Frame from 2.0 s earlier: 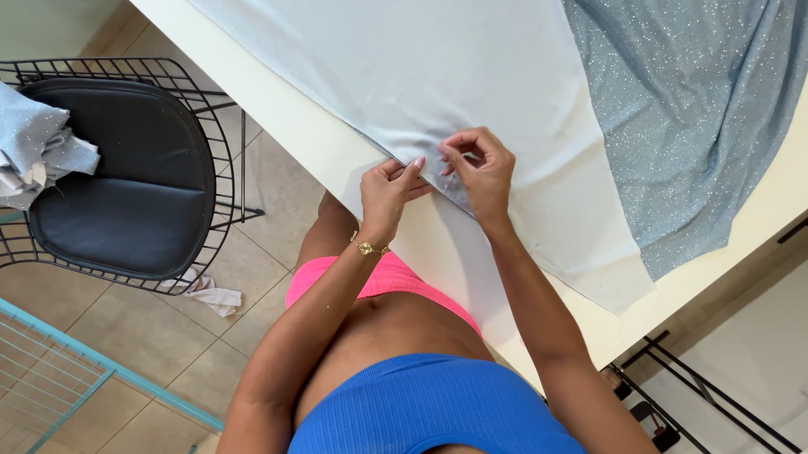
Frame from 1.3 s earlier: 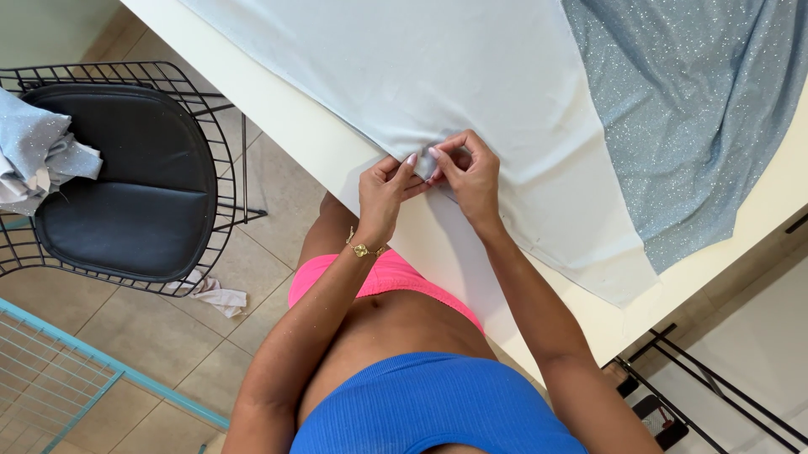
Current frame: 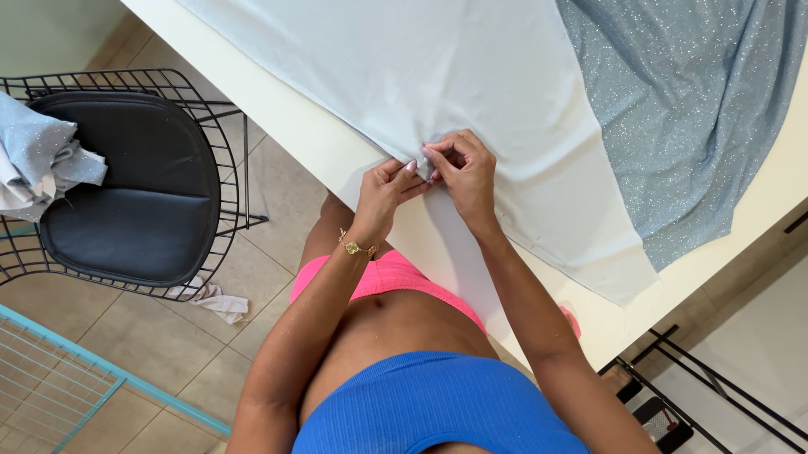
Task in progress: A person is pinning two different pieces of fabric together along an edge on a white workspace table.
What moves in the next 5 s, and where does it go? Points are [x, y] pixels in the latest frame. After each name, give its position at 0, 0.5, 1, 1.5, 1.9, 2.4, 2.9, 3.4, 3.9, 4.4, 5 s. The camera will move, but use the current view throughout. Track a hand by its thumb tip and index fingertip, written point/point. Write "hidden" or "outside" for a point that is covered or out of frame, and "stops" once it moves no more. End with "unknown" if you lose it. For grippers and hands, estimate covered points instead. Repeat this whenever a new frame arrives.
plain pale blue fabric: [448, 91] [449, 90] [470, 121] [489, 126] [488, 125] [489, 125] [488, 124] [489, 123] [490, 124] [488, 122] [452, 101]
left hand: [416, 163]/[421, 156] [407, 158]/[412, 151] [384, 141]/[386, 141] [396, 145]/[399, 147] [396, 145]/[398, 152] [396, 145]/[395, 155] [397, 147]/[398, 154] [398, 145]/[398, 152] [398, 146]/[397, 154] [396, 145]/[396, 151] [373, 145]/[380, 146]
right hand: [426, 147]/[429, 147] [492, 159]/[495, 140] [626, 349]/[626, 348] [569, 328]/[576, 325] [567, 327]/[579, 319] [578, 328]/[584, 322] [572, 326]/[576, 326] [589, 341]/[588, 337] [564, 327]/[568, 325] [579, 338]/[579, 335] [566, 340]/[574, 336]

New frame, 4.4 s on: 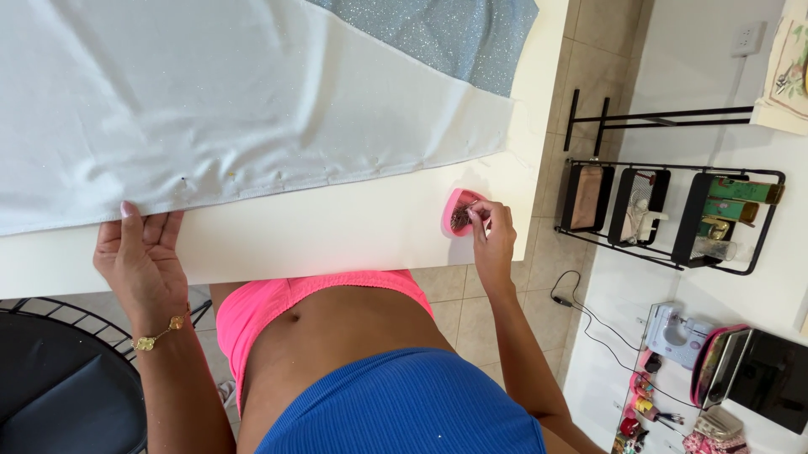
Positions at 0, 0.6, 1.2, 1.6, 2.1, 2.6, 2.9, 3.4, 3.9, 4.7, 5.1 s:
plain pale blue fabric: [202, 101] [163, 104] [87, 77] [29, 91] [35, 96] [45, 95] [48, 96] [53, 98] stops
sewing pin: [468, 209] [464, 209] [270, 169] [102, 178] [93, 179] [92, 178] [94, 181] [115, 201] [115, 212] [94, 191] [96, 197]
left hand: [126, 204]/[137, 208] [130, 212]/[143, 205] [121, 206]/[120, 190] [146, 198]/[139, 185] [131, 206]/[121, 189] [123, 202]/[134, 191] [111, 196]/[126, 190] [112, 201]/[132, 194] [126, 197]/[138, 193] [121, 197]/[128, 192] [119, 197]/[122, 193]
right hand: [475, 212]/[474, 210] [471, 220]/[473, 212] [284, 171]/[293, 161] [105, 180]/[106, 173] [93, 179]/[101, 175] [94, 182]/[97, 174] [96, 182]/[101, 176] [118, 200]/[118, 200] [121, 213]/[121, 207] [96, 188]/[99, 187] [101, 192]/[101, 189]

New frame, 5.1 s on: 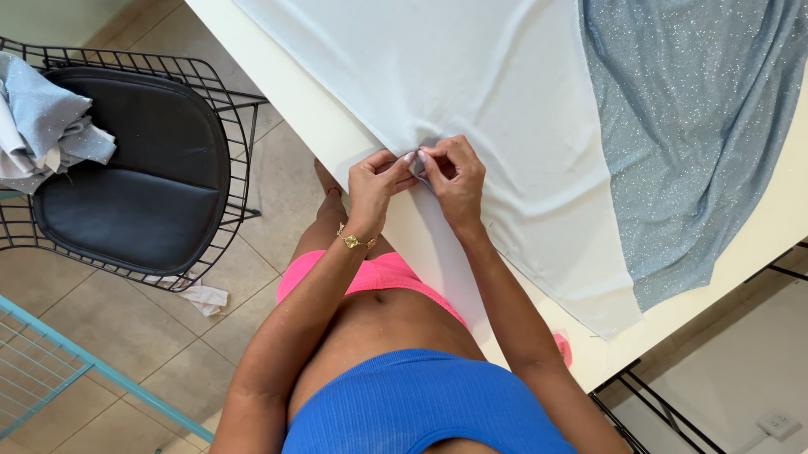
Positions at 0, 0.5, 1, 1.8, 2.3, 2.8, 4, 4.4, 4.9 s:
plain pale blue fabric: [460, 95] [460, 92] [456, 91] [450, 90] [449, 90] [482, 100] [509, 146] stops
left hand: [412, 156]/[410, 153] [414, 159]/[408, 152] [412, 162]/[408, 153] [414, 160]/[409, 153] [398, 145]/[391, 132] [388, 124]/[392, 120] [394, 142]/[401, 139] [402, 147]/[405, 134] [401, 148]/[402, 133]
right hand: [425, 152]/[426, 150] [430, 142]/[427, 142] [425, 149]/[425, 148] [424, 152]/[427, 154] [535, 184]/[537, 168] [633, 294]/[647, 280] [584, 388]/[594, 385] [557, 371]/[563, 374] [571, 381]/[581, 372]

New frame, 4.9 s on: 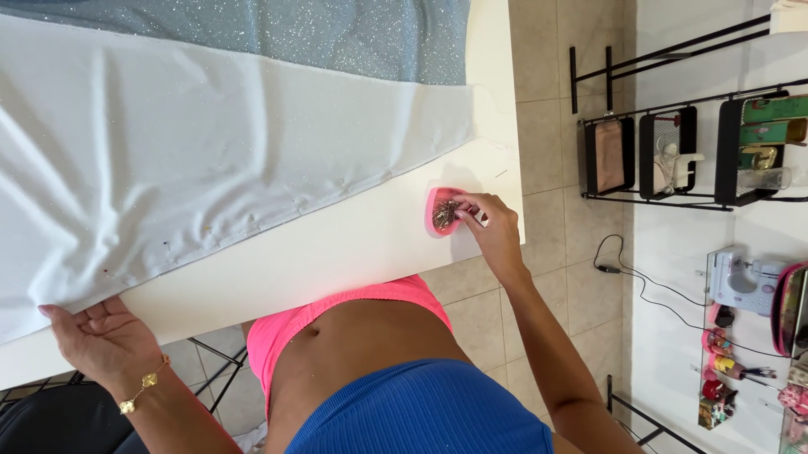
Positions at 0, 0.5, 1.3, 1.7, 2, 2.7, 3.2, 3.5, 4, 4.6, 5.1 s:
plain pale blue fabric: [154, 149] [152, 150] [51, 191] outside outside outside outside outside outside outside outside
sewing pin: hidden [452, 212] [229, 250] [160, 265] [78, 296] [73, 302] hidden hidden hidden [14, 301] [49, 314]
left hand: [44, 307]/[51, 283] [44, 306]/[48, 285] outside outside outside [12, 325]/outside [3, 343]/outside [6, 342]/[5, 330] [14, 346]/outside [43, 311]/[45, 303] [21, 337]/[2, 349]
right hand: [459, 214]/[453, 200] [455, 212]/[457, 204] [238, 250]/[232, 250] [166, 263]/[163, 263] [83, 294]/[78, 296] [76, 301]/[76, 300] outside outside outside [13, 302]/[15, 297] [53, 312]/[50, 310]

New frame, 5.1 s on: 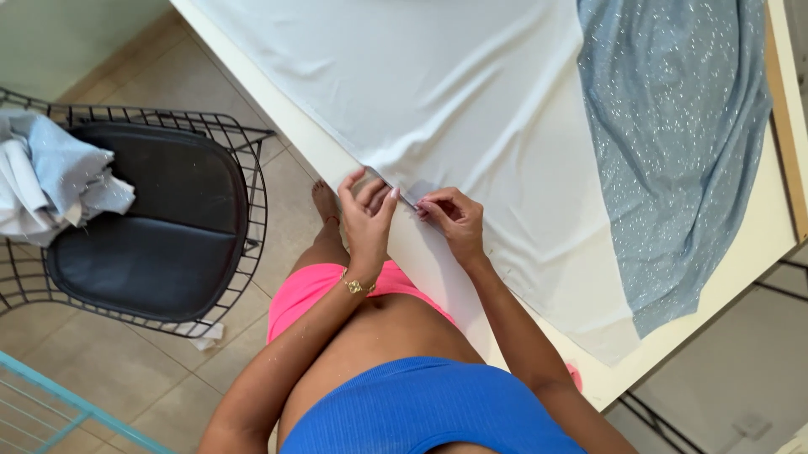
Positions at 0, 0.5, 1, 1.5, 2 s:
plain pale blue fabric: [442, 107] [440, 117] [506, 116] [511, 119] [521, 133]
sewing pin: [419, 201] [459, 208] [456, 203] [453, 198] [461, 214]
left hand: [395, 191]/[359, 171] [411, 198]/[406, 191] [428, 197]/[423, 196] [439, 209]/[431, 216] [438, 213]/[436, 207]
right hand: [422, 203]/[423, 200] [458, 210]/[462, 207] [470, 210]/[465, 200] [451, 208]/[448, 206] [456, 222]/[458, 217]

